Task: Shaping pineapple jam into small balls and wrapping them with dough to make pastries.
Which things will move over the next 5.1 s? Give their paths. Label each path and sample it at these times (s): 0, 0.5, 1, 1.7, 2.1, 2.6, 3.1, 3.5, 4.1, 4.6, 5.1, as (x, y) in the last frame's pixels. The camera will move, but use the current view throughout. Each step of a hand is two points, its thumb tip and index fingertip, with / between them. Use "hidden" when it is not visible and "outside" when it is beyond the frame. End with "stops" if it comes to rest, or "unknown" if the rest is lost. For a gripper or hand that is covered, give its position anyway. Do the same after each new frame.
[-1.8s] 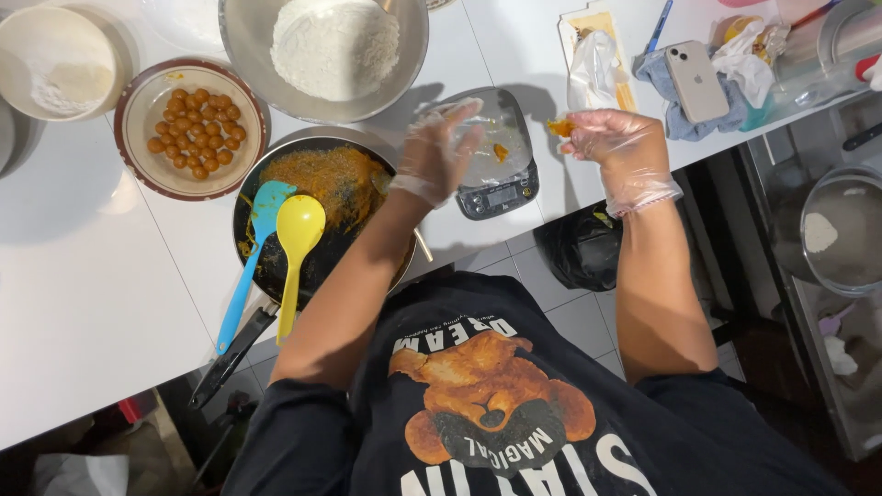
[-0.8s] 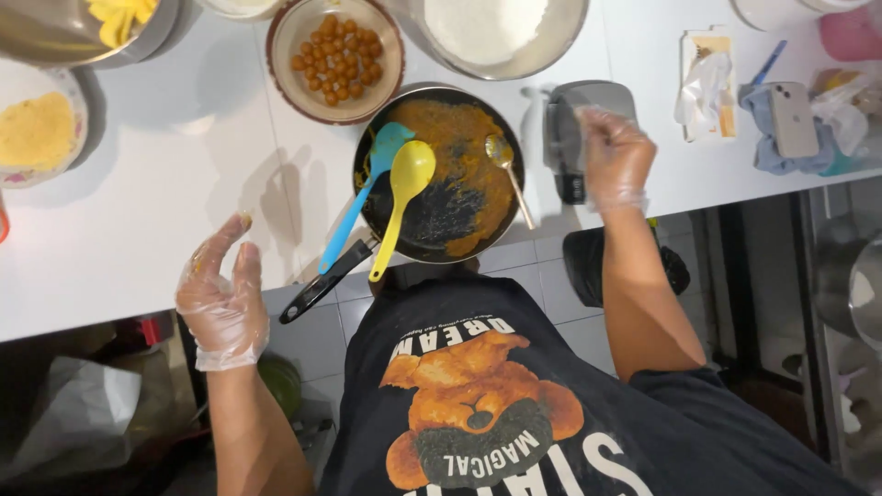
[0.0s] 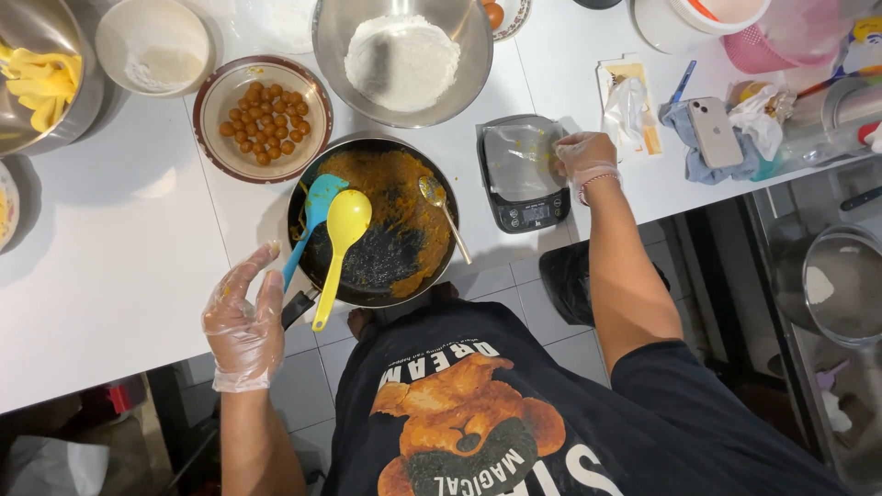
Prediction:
small ball of pineapple jam: (555, 163) (477, 190) hidden hidden hidden hidden hidden (320, 154) hidden hidden hidden
left hand: (279, 269)/(271, 256) (325, 210)/(394, 180) (338, 229)/(418, 179) (356, 252)/(428, 215) (369, 239)/(449, 225) (311, 252)/(326, 229) (329, 248)/(304, 220) outside/(25, 313) (216, 355)/(216, 355) (250, 367)/(239, 367) (255, 370)/(239, 375)
right hand: (560, 150)/(558, 146) (506, 195)/(493, 167) (354, 349)/(362, 246) (377, 331)/(342, 232) (406, 317)/(354, 221) (426, 266)/(409, 203) (362, 227)/(324, 239) (341, 114)/(321, 137) (418, 247)/(419, 225) (409, 279)/(415, 267) (407, 269)/(405, 268)

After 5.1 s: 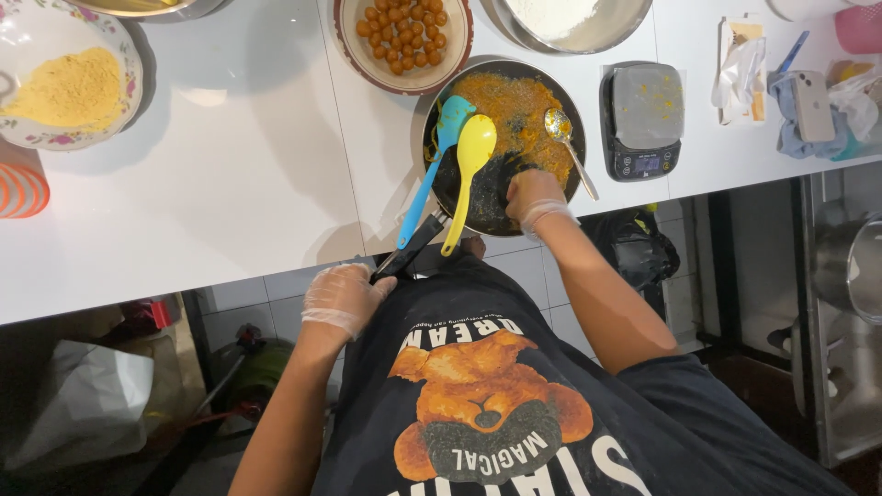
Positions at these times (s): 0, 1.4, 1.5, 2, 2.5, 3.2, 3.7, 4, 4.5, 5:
small ball of pineapple jam: hidden (557, 162) (561, 164) (695, 99) (677, 97) stops
small bit of pineapple jam: hidden hidden hidden hidden hidden hidden hidden hidden (525, 166) (576, 160)
left hand: (393, 283)/(367, 288) (563, 165)/(559, 157) (562, 166)/(560, 161) (527, 161)/(523, 157) (519, 174)/(520, 156) (524, 170)/(540, 139) (529, 196)/(526, 162) (509, 168)/(505, 171) (525, 174)/(520, 174) (555, 173)/(549, 168)
right hand: (514, 206)/(511, 204) (568, 165)/(570, 159) (567, 167)/(570, 160) (701, 107)/(696, 89) (692, 98)/(693, 85) (714, 108)/(717, 99) (575, 167)/(592, 167) (533, 182)/(543, 173) (535, 174)/(533, 163) (585, 157)/(579, 147)

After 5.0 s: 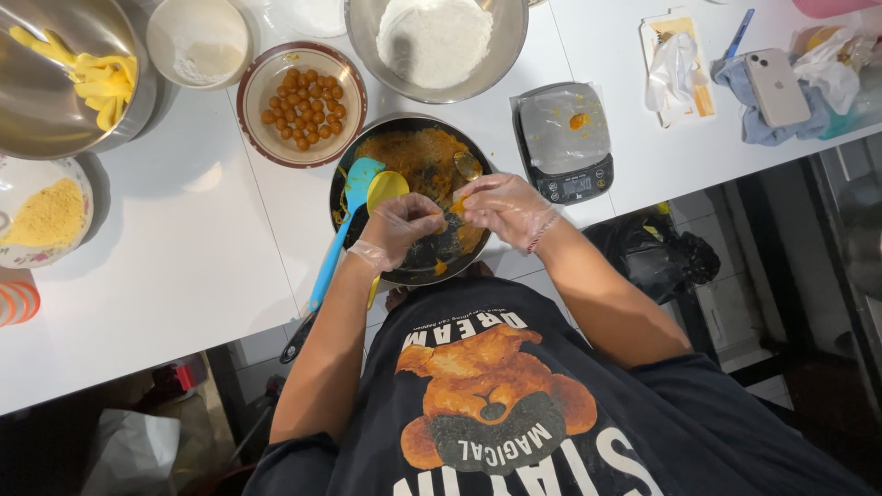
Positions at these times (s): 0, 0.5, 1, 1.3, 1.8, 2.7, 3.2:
small ball of pineapple jam: (577, 121) (577, 121) (576, 123) (581, 123) (577, 118) (620, 108) (515, 179)
small bit of pineapple jam: (458, 207) (592, 116) hidden hidden hidden hidden hidden
left hand: (448, 220)/(444, 215) (432, 231)/(429, 227) (434, 238)/(429, 232) (435, 239)/(429, 230) (434, 242)/(438, 231) (420, 235)/(415, 209) (457, 217)/(462, 201)
right hand: (464, 204)/(460, 193) (596, 123)/(599, 111) (586, 123)/(582, 110) (617, 118)/(600, 105) (588, 118)/(593, 102) (619, 101)/(616, 99) (515, 193)/(509, 159)

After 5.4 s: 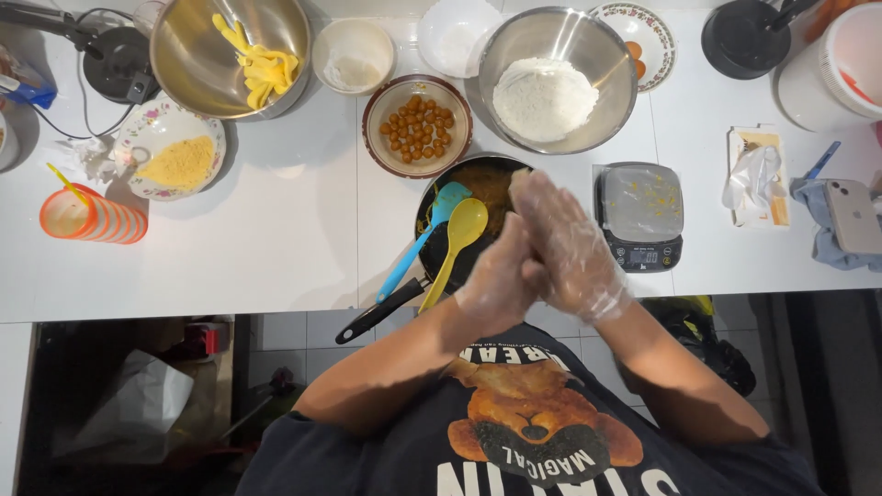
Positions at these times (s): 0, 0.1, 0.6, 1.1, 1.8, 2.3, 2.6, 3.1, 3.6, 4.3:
small ball of pineapple jam: hidden hidden hidden (467, 228) (451, 144) hidden hidden hidden hidden hidden
small ball of pineapple jam: hidden hidden hidden hidden hidden (487, 263) (497, 252) (466, 259) (499, 263) (666, 202)
left hand: (542, 211)/(575, 206) (538, 231)/(561, 204) (484, 240)/(545, 192) (387, 200)/(457, 172) (134, 325)/(238, 215) (109, 294)/(210, 186) (123, 287)/(230, 211) (436, 284)/(432, 238) (501, 267)/(502, 248) (506, 247)/(506, 238)
right hand: (510, 283)/(514, 188) (509, 279)/(496, 187) (485, 240)/(494, 164) (529, 193)/(465, 177) (483, 123)/(459, 133) (505, 253)/(504, 229) (501, 268)/(498, 250) (470, 265)/(473, 240) (491, 271)/(502, 251) (666, 212)/(659, 195)

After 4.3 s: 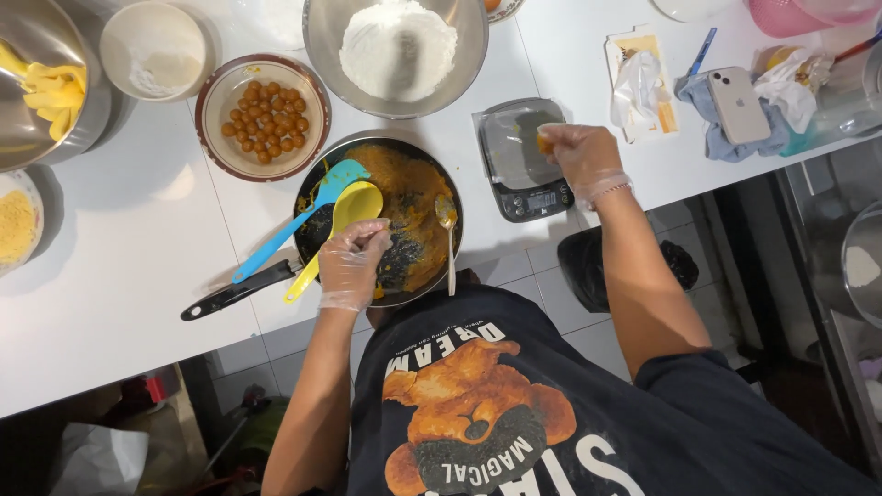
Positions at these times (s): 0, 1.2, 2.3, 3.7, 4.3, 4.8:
small ball of pineapple jam: (544, 142) (533, 144) (539, 149) (404, 242) hidden hidden
left hand: (388, 234)/(385, 224) (361, 259)/(387, 227) (372, 250)/(356, 219) (314, 234)/(401, 192) (344, 309)/(341, 253) (409, 186)/(395, 177)
right hand: (549, 151)/(538, 134) (558, 127)/(551, 127) (551, 154)/(542, 149) (419, 248)/(416, 219) (407, 297)/(370, 200) (457, 306)/(438, 228)

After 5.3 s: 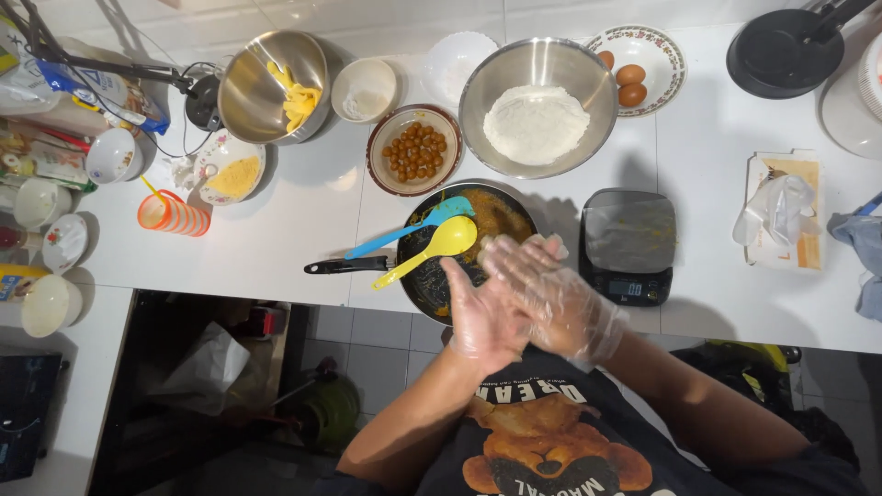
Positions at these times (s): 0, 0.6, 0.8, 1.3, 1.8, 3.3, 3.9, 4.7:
black frying pan: (467, 254) (467, 254) (467, 254) (467, 254) (467, 254) (449, 250) stops
small ball of pineapple jam: hidden hidden hidden hidden hidden hidden (437, 282) (454, 264)
left hand: (437, 262)/(538, 240) (408, 245)/(494, 238) (360, 239)/(431, 221) (325, 261)/(305, 204) (239, 290)/(249, 272) (333, 310)/(312, 309) (333, 316)/(317, 301) (452, 270)/(461, 252)
right hand: (499, 340)/(482, 266) (451, 278)/(421, 231) (472, 242)/(409, 210) (381, 239)/(363, 245) (414, 113)/(404, 127) (471, 317)/(472, 322) (440, 280)/(444, 268) (455, 269)/(457, 254)

